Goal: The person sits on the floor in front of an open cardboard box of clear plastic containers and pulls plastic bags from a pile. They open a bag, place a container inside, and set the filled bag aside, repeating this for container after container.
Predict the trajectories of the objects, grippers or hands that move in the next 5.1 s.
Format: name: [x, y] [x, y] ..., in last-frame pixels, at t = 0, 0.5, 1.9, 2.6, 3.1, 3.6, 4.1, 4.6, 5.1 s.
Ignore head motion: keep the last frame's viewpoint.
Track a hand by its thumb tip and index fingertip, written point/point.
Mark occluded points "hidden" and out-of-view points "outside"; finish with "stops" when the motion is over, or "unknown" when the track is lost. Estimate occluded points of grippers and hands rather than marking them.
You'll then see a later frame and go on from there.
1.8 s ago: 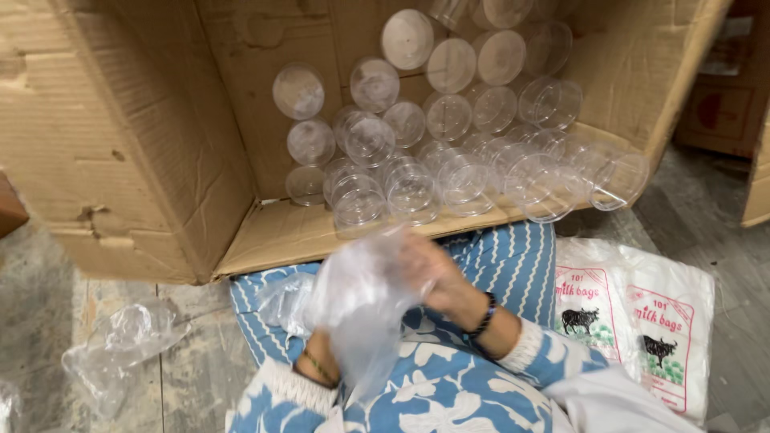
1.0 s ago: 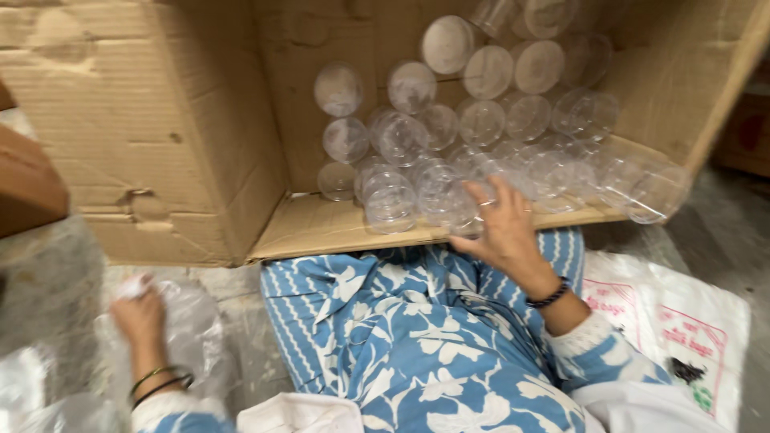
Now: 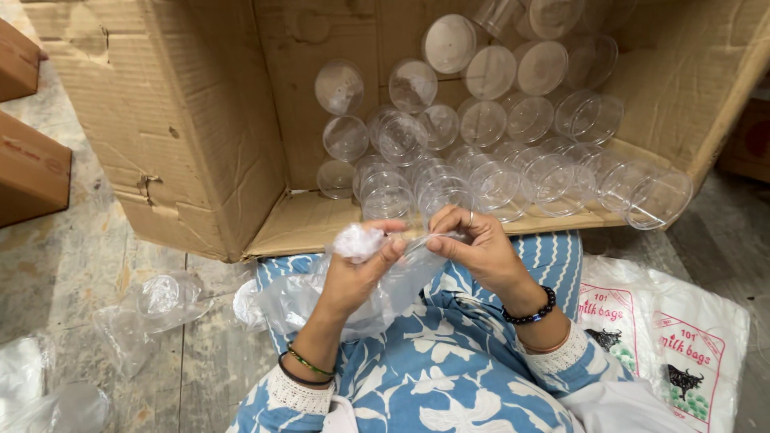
bunch of clear plastic bags: [351, 259] [330, 295] [78, 352] [271, 278] [306, 263] [321, 271] [350, 291] [360, 267] [361, 243]
clear plastic container: [446, 202] [446, 202] [92, 307] stops
clear plastic bag: [403, 277] [420, 313] [153, 347] [91, 331] stops
left hand: [395, 245]/[393, 242] [366, 282]/[372, 284] [111, 309]/[122, 308] [262, 243]/[284, 217] [295, 226]/[329, 213] [316, 231]/[327, 234] [373, 309]/[350, 241] [377, 245]/[385, 244] [365, 222]/[377, 239]
right hand: [435, 244]/[436, 242] [490, 269]/[481, 253] [361, 274]/[361, 272] [330, 267]/[320, 238] [370, 269]/[372, 253] [386, 345]/[381, 320] [415, 283]/[394, 269] [410, 236]/[407, 213] [423, 225]/[446, 194]

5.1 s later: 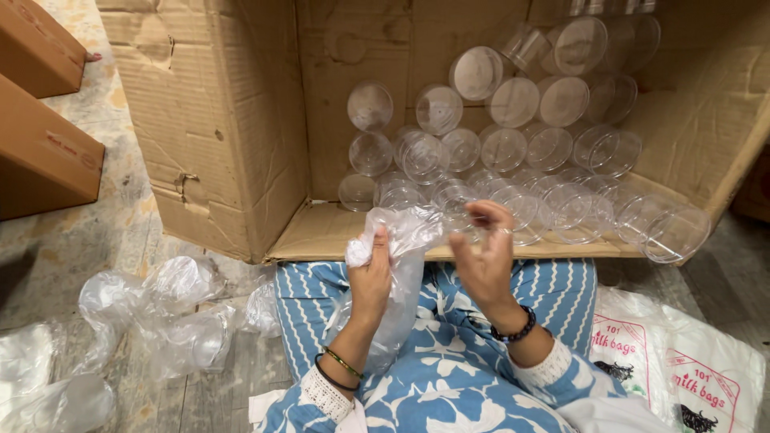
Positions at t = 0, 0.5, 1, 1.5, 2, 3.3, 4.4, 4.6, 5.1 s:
bunch of clear plastic bags: [375, 250] [378, 261] [375, 268] [383, 282] [329, 317] [147, 308] [365, 267] [366, 267] [375, 281]
clear plastic container: [403, 201] [403, 201] [403, 201] [403, 201] [403, 201] [191, 380] [199, 333] stops
clear plastic bag: hidden [400, 298] [400, 305] [400, 315] [402, 327] [182, 368] [182, 336] stops
clear plastic bag: hidden hidden hidden hidden hidden hidden [406, 294] [411, 296] [421, 310]
left hand: [381, 230]/[390, 248] [398, 244]/[401, 240] [404, 249]/[395, 245] [405, 268]/[407, 269] [350, 296]/[361, 301] [163, 293]/[168, 288] [395, 247]/[394, 245] [400, 253]/[391, 253] [400, 272]/[412, 279]
right hand: [441, 237]/[465, 208] [428, 235]/[428, 233] [423, 245]/[419, 242] [427, 253]/[425, 258] [468, 264]/[460, 250] [375, 287]/[377, 287] [424, 243]/[418, 232] [436, 246]/[430, 242] [459, 253]/[458, 261]

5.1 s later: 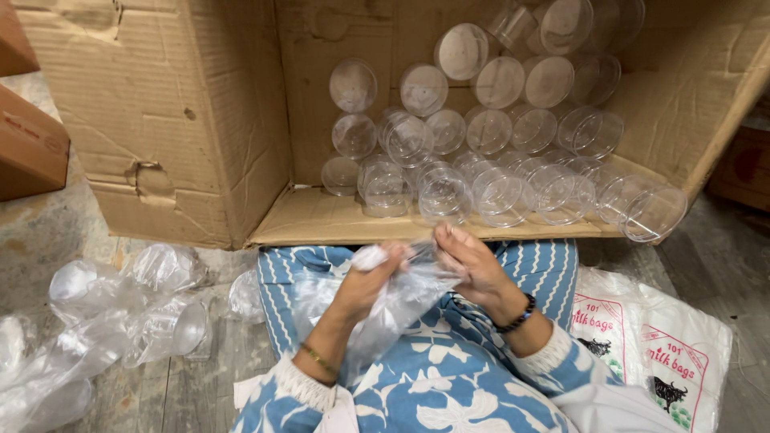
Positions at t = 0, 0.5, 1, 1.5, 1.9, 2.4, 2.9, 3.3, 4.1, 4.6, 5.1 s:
bunch of clear plastic bags: [361, 267] [357, 249] [333, 282] [202, 326] [106, 325] [252, 270] [364, 248] [370, 248] [382, 256] [371, 247] [304, 279]
clear plastic container: [445, 196] [433, 201] [383, 255] [300, 355] [183, 337] [196, 342] [211, 347] stops
clear plastic container: [385, 189] [385, 189] [385, 189] [385, 189] [389, 195] [444, 207] [450, 199] [450, 199] [450, 199] [438, 208] [392, 252]
clear plastic bag: [407, 295] [413, 222] [360, 278] [290, 344] [178, 332] [193, 344] [214, 361] stops
clear plastic bag: hidden hidden hidden hidden hidden hidden [392, 279] [402, 279] [429, 303] [435, 251] [403, 265]
left hand: [386, 258]/[399, 265] [405, 179]/[402, 183] [347, 244]/[363, 249] [213, 308]/[219, 299] [120, 300]/[129, 307] [242, 236]/[263, 225] [389, 227]/[389, 224] [405, 236]/[398, 238] [364, 251]/[379, 244] [398, 228]/[405, 217] [386, 240]/[396, 229]
right hand: [446, 238]/[444, 246] [462, 190]/[468, 199] [420, 235]/[417, 240] [348, 247]/[349, 245] [392, 211]/[380, 168] [442, 208]/[456, 168] [414, 225]/[407, 224] [429, 228]/[427, 239] [479, 242]/[478, 235] [469, 201]/[473, 214] [430, 226]/[422, 227]

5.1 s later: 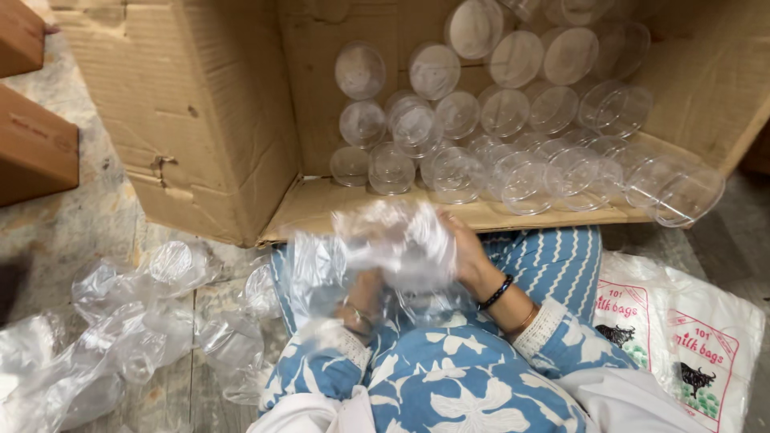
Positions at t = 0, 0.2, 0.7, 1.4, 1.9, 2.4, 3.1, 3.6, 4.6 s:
bunch of clear plastic bags: [315, 271] [308, 312] [361, 350] [350, 363] [363, 344] [320, 327] [373, 248] [405, 229] [414, 244]
clear plastic container: [403, 241] [410, 278] [374, 301] [336, 280] [246, 287] [190, 278] stops
clear plastic bag: [415, 255] [397, 281] [361, 311] [332, 304] [255, 295] [184, 283] stops
left hand: [396, 229]/[406, 217] [398, 243]/[409, 233] [404, 284]/[416, 277] [350, 361]/[321, 342] [378, 362]/[377, 355] [319, 310]/[327, 307] [352, 268]/[362, 280] [399, 256]/[394, 210] [440, 233]/[443, 235]
right hand: [441, 213]/[432, 213] [444, 258]/[440, 217] [397, 312]/[393, 264] [353, 298]/[345, 253] [275, 277]/[273, 233] [344, 249]/[334, 243] [427, 213]/[425, 205] [424, 244]/[419, 239] [470, 232]/[466, 227]

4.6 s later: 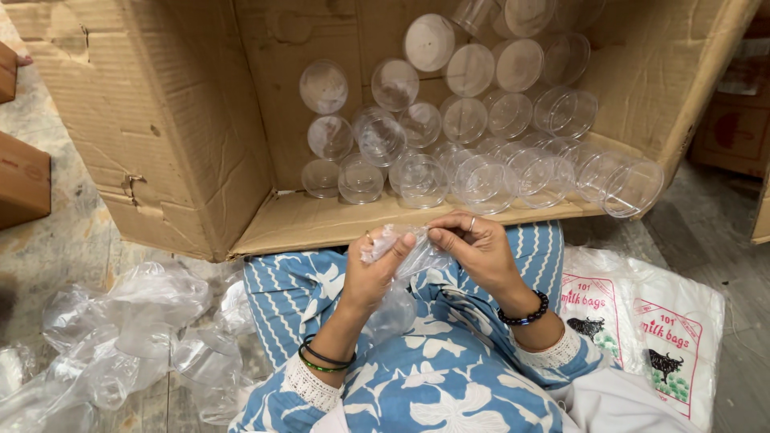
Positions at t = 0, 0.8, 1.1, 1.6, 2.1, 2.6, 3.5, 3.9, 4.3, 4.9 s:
bunch of clear plastic bags: [385, 250] [372, 271] [368, 292] [402, 241] [333, 290] [66, 333] [359, 264] [384, 232] [378, 236] [373, 245]
clear plastic container: [421, 182] [421, 182] [421, 182] [460, 184] [369, 282] [192, 341] hidden hidden hidden hidden
clear plastic container: [484, 185] [484, 185] [484, 185] [484, 185] [484, 185] [519, 174] [448, 192] stops
clear plastic bag: [407, 271] [420, 270] [438, 294] [435, 254] [371, 304] [159, 333] [123, 356] stops
left hand: [409, 237]/[413, 239] [391, 265]/[404, 274] [405, 256]/[407, 250] [434, 200]/[441, 198] [325, 250]/[335, 253] [88, 308]/[103, 304] [329, 210]/[340, 190] [378, 221]/[384, 210] [389, 226]/[391, 239] [402, 241]/[406, 237]
right hand: [439, 235]/[435, 230] [452, 235]/[453, 246] [525, 250]/[513, 239] [501, 196]/[498, 210] [404, 245]/[400, 248] [489, 195]/[510, 154] [380, 253]/[372, 242] [415, 250]/[421, 247] [412, 255]/[413, 238] [431, 236]/[427, 239]

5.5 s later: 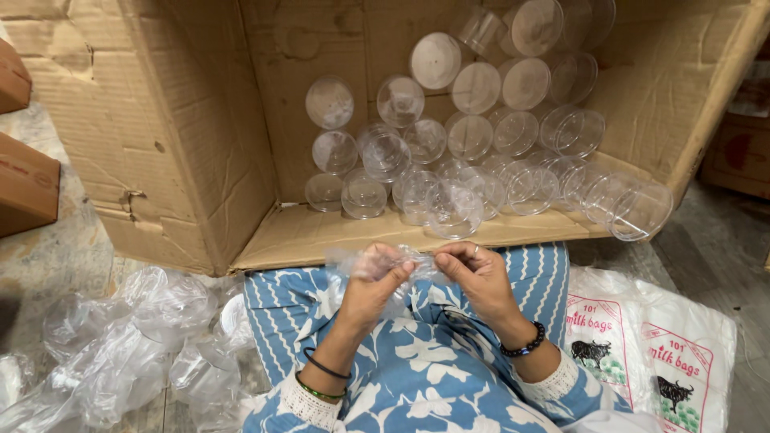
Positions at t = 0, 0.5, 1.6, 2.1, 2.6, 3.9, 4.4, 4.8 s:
bunch of clear plastic bags: [379, 265] [378, 334] hidden hidden hidden hidden hidden hidden
clear plastic container: [452, 210] [452, 210] [303, 338] hidden hidden hidden hidden hidden
clear plastic bag: [415, 269] [426, 320] [280, 326] hidden hidden hidden hidden hidden
folded bunch of new plastic bags: hidden hidden hidden hidden hidden [578, 297] [574, 303] [607, 314]
left hand: [406, 271]/[401, 262] [375, 323]/[395, 322] [256, 276]/[266, 278] unknown
right hand: [442, 260]/[437, 257] [458, 282]/[459, 287] [395, 278]/[392, 276] [610, 283]/[612, 281] [575, 286]/[579, 287] [575, 304]/[579, 303] [580, 312]/[584, 305] [641, 324]/[650, 315]

